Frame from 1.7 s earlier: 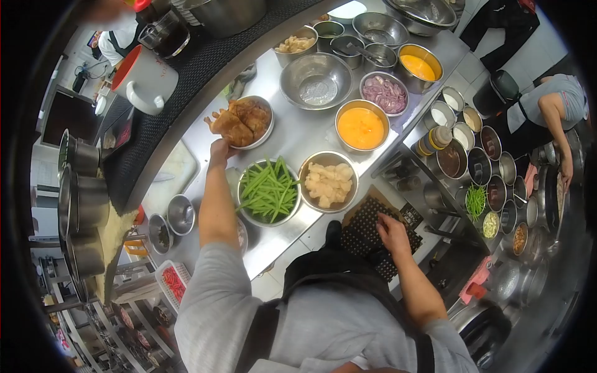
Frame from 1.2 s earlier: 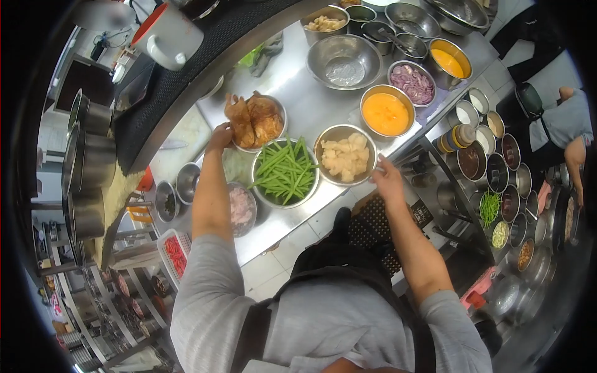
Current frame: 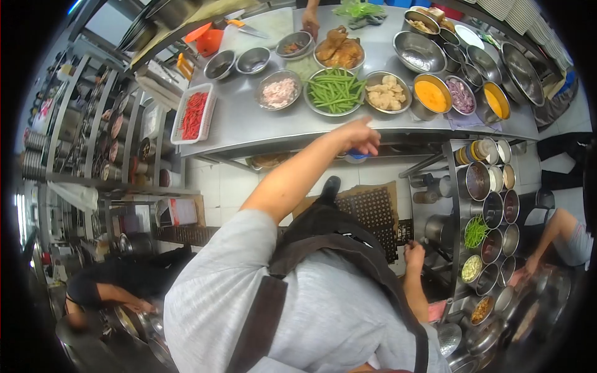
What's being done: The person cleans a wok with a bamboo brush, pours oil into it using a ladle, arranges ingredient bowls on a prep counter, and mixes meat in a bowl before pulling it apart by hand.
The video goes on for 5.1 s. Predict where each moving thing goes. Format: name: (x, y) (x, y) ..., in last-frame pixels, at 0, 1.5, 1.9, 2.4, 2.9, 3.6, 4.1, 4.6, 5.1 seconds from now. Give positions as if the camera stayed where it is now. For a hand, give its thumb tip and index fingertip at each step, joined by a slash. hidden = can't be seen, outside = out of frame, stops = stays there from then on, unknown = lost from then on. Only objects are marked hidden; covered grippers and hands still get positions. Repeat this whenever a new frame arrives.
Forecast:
left hand: (376, 135)/(366, 118) (262, 149)/(250, 127) (265, 149)/(250, 127) (264, 149)/(250, 127) (273, 140)/(269, 124) (324, 80)/(327, 77) (313, 76)/(316, 72) (326, 102)/(327, 89) (325, 92)/(328, 89)
right hand: (407, 243)/(410, 240) (355, 235)/(361, 232) (357, 243)/(362, 240) (356, 244)/(360, 241) (355, 247)/(360, 244) (350, 261)/(356, 259) unknown

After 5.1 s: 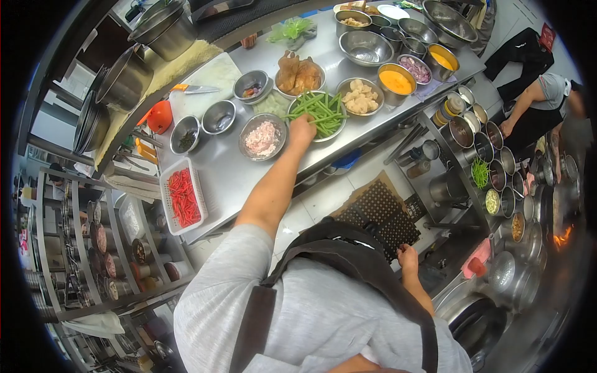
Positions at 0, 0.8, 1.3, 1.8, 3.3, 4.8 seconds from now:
steel bowl of green beans: (318, 114) (318, 114) (319, 120) (293, 112) (210, 105) (210, 89)
left hand: (312, 120)/(312, 117) (307, 149)/(306, 149) (300, 134)/(300, 134) (270, 130)/(268, 129) (206, 122)/(206, 122) (288, 188)/(287, 179)
right hand: (400, 248)/(402, 244) (400, 246)/(402, 242) (399, 238)/(402, 234) (396, 233)/(398, 229) (399, 227)/(400, 222) (388, 225)/(391, 219)

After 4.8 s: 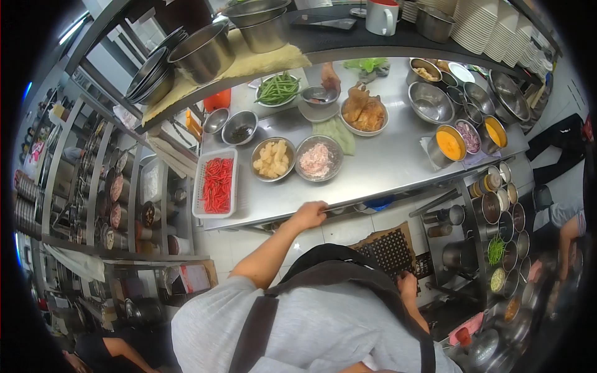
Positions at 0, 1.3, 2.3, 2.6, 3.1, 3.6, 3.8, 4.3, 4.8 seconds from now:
left hand: (324, 214)/(325, 205) (345, 222)/(346, 207) (350, 235)/(347, 226) (389, 233)/(390, 227) (435, 253)/(436, 251) (438, 296)/(437, 295) (446, 305)/(445, 303) (439, 294)/(439, 295) (432, 260)/(431, 259)
right hand: (400, 276)/(403, 271) (410, 312)/(408, 310) (459, 278)/(458, 276) (447, 298)/(446, 296) outside outside outside outside outside

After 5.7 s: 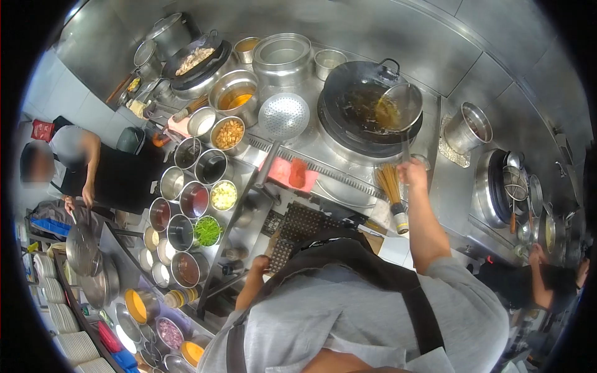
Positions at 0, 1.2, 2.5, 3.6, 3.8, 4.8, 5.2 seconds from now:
fine mesh strainer with metal handle: (398, 107) (444, 104) (376, 109) (386, 109) (388, 108) (370, 115) (383, 89)
long steel ladle with wooden grip: (419, 163) (419, 163) (489, 130) (477, 124) (479, 117) (406, 72) (449, 115)
left hand: (268, 257)/(270, 256) (354, 184)/(352, 180) (366, 173)/(366, 169) (380, 163)/(381, 161) (380, 161)/(381, 160) (365, 155)/(365, 155) (371, 140)/(372, 140)
right hand: (405, 161)/(403, 157) (441, 174)/(445, 166) (478, 198)/(481, 195) (522, 152)/(528, 153) (528, 155)/(532, 151) (509, 124)/(506, 106) (458, 215)/(463, 213)

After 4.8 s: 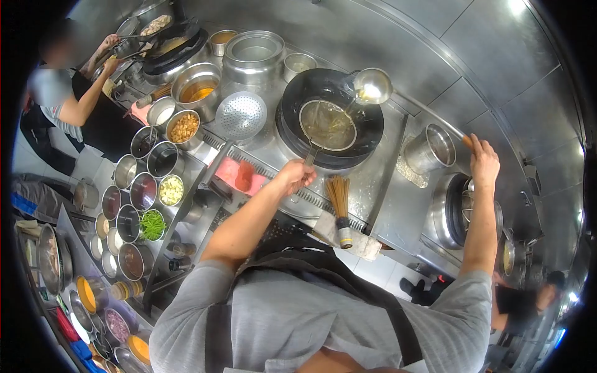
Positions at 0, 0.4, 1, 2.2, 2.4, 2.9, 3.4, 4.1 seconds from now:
fine mesh strainer with metal handle: (327, 125) (345, 99) (346, 94) (339, 98) (351, 92) (351, 125) (318, 110) (398, 112)
long steel ladle with wooden grip: (372, 86) (412, 134) (364, 183) stops
left hand: (313, 166)/(313, 166) (320, 151)/(321, 152) (333, 155)/(336, 155) (294, 177)/(297, 165) (263, 215)/(263, 212) (212, 285)/(211, 286) (233, 235)/(232, 233) (244, 307)/(241, 308)
right hand: (475, 152)/(475, 133) (408, 236)/(413, 234) (355, 229)/(362, 224) (340, 142)/(340, 142) (355, 142)/(355, 139) (363, 182)/(363, 177) (329, 161)/(330, 160) (404, 165)/(406, 159)

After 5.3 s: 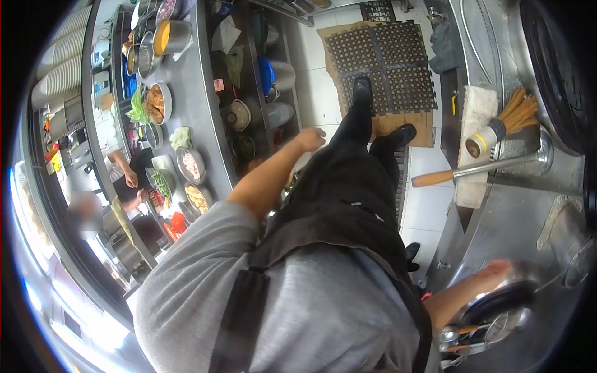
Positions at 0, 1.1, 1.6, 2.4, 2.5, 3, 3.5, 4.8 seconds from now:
left hand: (323, 139)/(323, 134) (307, 127)/(308, 124) (316, 128)/(317, 126) (319, 141)/(320, 137) (318, 141)/(319, 137) (305, 133)/(307, 130) (289, 82)/(291, 82) unknown
right hand: (508, 269)/(505, 260) (412, 207)/(409, 209) (417, 211)/(414, 212) (417, 221)/(414, 221) (416, 220)/(414, 221) (406, 203)/(403, 205) (384, 171)/(387, 168) (437, 110)/(434, 113)

